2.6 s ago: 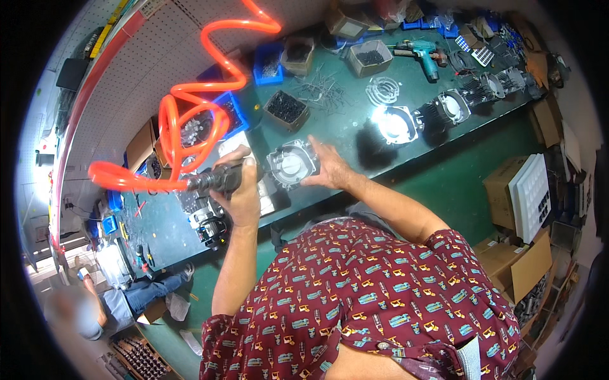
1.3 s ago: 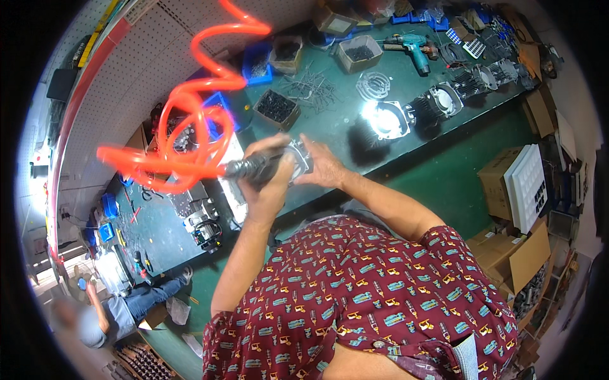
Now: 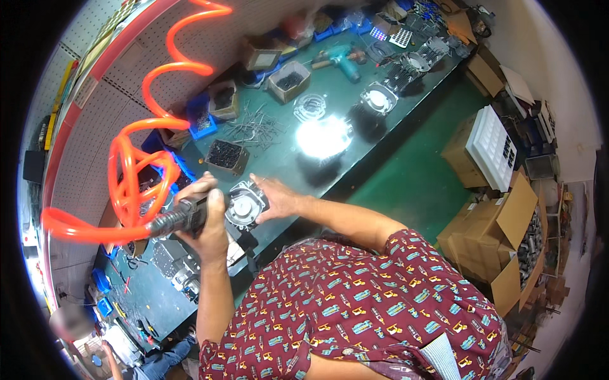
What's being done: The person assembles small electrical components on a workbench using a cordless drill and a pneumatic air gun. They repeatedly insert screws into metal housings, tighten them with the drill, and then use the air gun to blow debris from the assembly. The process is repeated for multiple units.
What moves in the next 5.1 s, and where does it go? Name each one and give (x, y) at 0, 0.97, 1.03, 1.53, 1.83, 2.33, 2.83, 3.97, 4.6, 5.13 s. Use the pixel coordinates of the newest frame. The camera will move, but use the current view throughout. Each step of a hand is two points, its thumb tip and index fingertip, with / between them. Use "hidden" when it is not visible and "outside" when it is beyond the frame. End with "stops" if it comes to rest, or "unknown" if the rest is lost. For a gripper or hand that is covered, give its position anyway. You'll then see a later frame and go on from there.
black pneumatic screwdriver with orange coiled hose: (188, 216) (281, 164) (281, 164) (286, 131) (291, 125) (314, 144) (327, 141) (296, 127) (286, 136) (294, 104)
left hand: (217, 193)/(205, 184) (297, 140)/(285, 135) (299, 140)/(285, 135) (309, 121)/(303, 117) (313, 118)/(310, 115) (333, 125)/(322, 120) (344, 129)/(335, 118) (313, 110)/(303, 102) (303, 115)/(292, 110) (314, 97)/(307, 94)
right hand: (260, 220)/(255, 174) (336, 145)/(329, 124) (335, 144)/(329, 123) (336, 140)/(329, 120) (335, 139)/(329, 119) (335, 140)/(325, 122) stops

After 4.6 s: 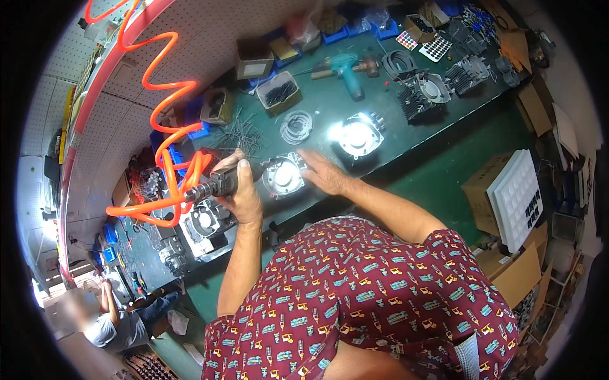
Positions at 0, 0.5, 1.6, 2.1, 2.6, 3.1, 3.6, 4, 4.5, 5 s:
black pneumatic screwdriver with orange coiled hose: (221, 184) (238, 148) (226, 222) (225, 222) (243, 215) (224, 208) (251, 171) (294, 148) (294, 164) (299, 156)
silver metal gearbox motor housing: (359, 136) (359, 136) (359, 136) (359, 136) (359, 136) (359, 136) (356, 135) (356, 135) (349, 141) (346, 143)
left hand: (244, 162)/(233, 156) (264, 138)/(255, 135) (248, 202)/(237, 197) (247, 202)/(236, 197) (270, 197)/(260, 190) (248, 190)/(238, 184) (286, 147)/(271, 135) (322, 133)/(311, 123) (321, 144)/(307, 137) (325, 142)/(313, 130)
right hand: (304, 173)/(300, 149) (306, 174)/(301, 151) (307, 174)/(303, 149) (308, 174)/(304, 149) (306, 176)/(302, 150) (296, 177)/(293, 153) (362, 151)/(363, 135) (377, 132)/(378, 115) (370, 142)/(371, 121) (364, 147)/(364, 122)

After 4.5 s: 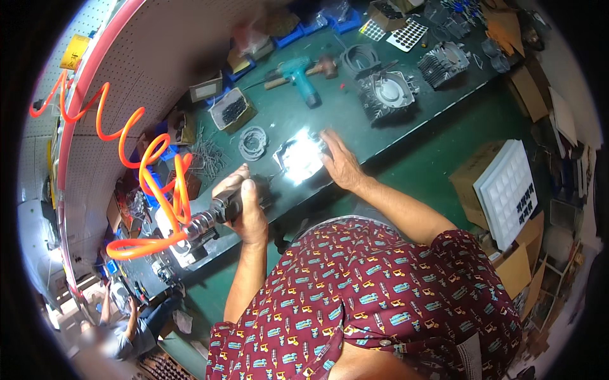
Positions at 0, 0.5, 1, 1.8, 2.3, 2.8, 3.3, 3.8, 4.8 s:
black pneumatic screwdriver with orange coiled hose: (225, 207) (227, 201) (237, 190) (256, 190) (262, 190) (270, 197) (287, 149) (288, 150) (250, 157)
silver metal gearbox motor housing: (302, 158) (297, 161) (299, 159) (303, 156) (304, 151) (302, 151) (314, 156) (314, 157) hidden
left hand: (250, 182)/(235, 178) (253, 180)/(239, 171) (266, 172)/(252, 168) (283, 167)/(270, 161) (293, 165)/(279, 158) (304, 174)/(296, 166) (317, 145)/(309, 141) (314, 144)/(308, 141) (276, 149)/(263, 135)
right hand: (324, 156)/(325, 132) (316, 163)/(316, 135) (320, 159)/(319, 134) (311, 176)/(318, 132) (310, 174)/(318, 130) (309, 175)/(317, 130) (310, 175)/(317, 131) (309, 175)/(315, 132) (285, 186)/(286, 145)

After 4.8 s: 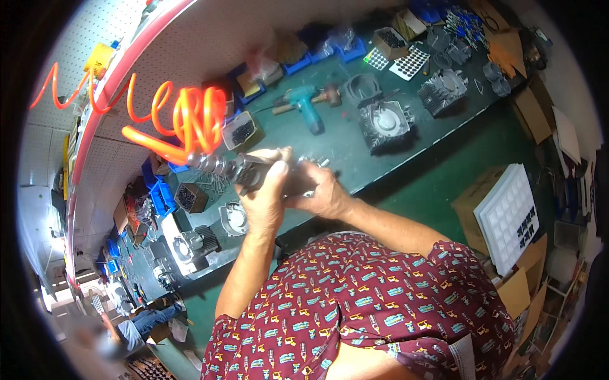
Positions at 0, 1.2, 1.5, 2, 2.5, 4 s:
black pneumatic screwdriver with orange coiled hose: (257, 175) (227, 202) (241, 199) (261, 191) (248, 188) (232, 227)
silver metal gearbox motor housing: hidden (298, 184) (300, 182) (304, 182) (300, 183) (331, 169)
left hand: (280, 168)/(270, 156) (255, 183)/(240, 172) (267, 182)/(253, 174) (290, 179)/(279, 168) (289, 175)/(281, 165) (222, 243)/(230, 233)
right hand: (287, 203)/(290, 166) (292, 166)/(288, 148) (316, 170)/(313, 152) (317, 172)/(313, 155) (314, 171)/(309, 154) (259, 240)/(255, 221)

